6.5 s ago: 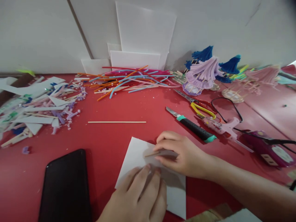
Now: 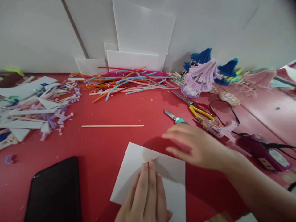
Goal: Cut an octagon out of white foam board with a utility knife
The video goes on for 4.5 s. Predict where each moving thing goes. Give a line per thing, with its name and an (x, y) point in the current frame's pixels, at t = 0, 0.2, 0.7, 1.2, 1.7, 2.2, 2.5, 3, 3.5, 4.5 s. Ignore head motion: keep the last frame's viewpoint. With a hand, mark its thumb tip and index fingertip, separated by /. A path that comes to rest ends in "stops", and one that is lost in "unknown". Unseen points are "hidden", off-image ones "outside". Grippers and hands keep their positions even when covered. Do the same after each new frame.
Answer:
black and teal utility knife: (190, 129) (189, 128) (171, 147) (171, 150) (170, 149) (171, 150) (173, 150) (176, 150) (180, 149) (182, 131)
left hand: (166, 204)/(159, 177) (165, 204)/(158, 176) (166, 202)/(159, 176) (164, 202)/(159, 176) (166, 206)/(159, 177) (166, 205)/(158, 175) (166, 206)/(158, 176) (166, 204)/(158, 175) (166, 206)/(158, 176) (164, 198)/(159, 175)
right hand: (168, 148)/(163, 140) (178, 127)/(180, 115) (168, 154)/(153, 152) (172, 152)/(154, 157) (171, 152)/(153, 158) (176, 153)/(156, 158) (178, 154)/(156, 156) (181, 153)/(160, 155) (188, 150)/(166, 154) (187, 136)/(165, 126)

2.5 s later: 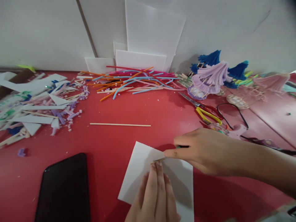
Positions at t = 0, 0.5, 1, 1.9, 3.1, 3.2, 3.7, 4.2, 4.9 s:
white foam board sheet: (159, 183) (158, 182) (158, 182) (158, 183) (158, 182) (156, 181) (153, 188) (159, 196) (159, 196)
short wooden stick: (157, 162) (157, 161) (157, 161) (158, 162) (152, 128) (153, 131) (161, 140) (165, 154) (165, 155)
black and teal utility knife: (181, 150) (185, 150) (188, 149) (190, 131) (197, 139) stops
left hand: (174, 206)/(165, 176) (174, 205)/(165, 175) (174, 206)/(165, 176) (173, 198)/(166, 175) (140, 170)/(143, 141) (139, 170)/(141, 142) (133, 182)/(132, 148) (166, 153)/(161, 152) (160, 181)/(151, 155)
right hand: (185, 155)/(163, 155) (189, 154)/(167, 155) (196, 152)/(173, 154) (195, 138)/(172, 126) (155, 132)/(153, 131) (155, 131)/(154, 133) (161, 139)/(163, 144) (167, 159)/(164, 152) (172, 155)/(168, 158)

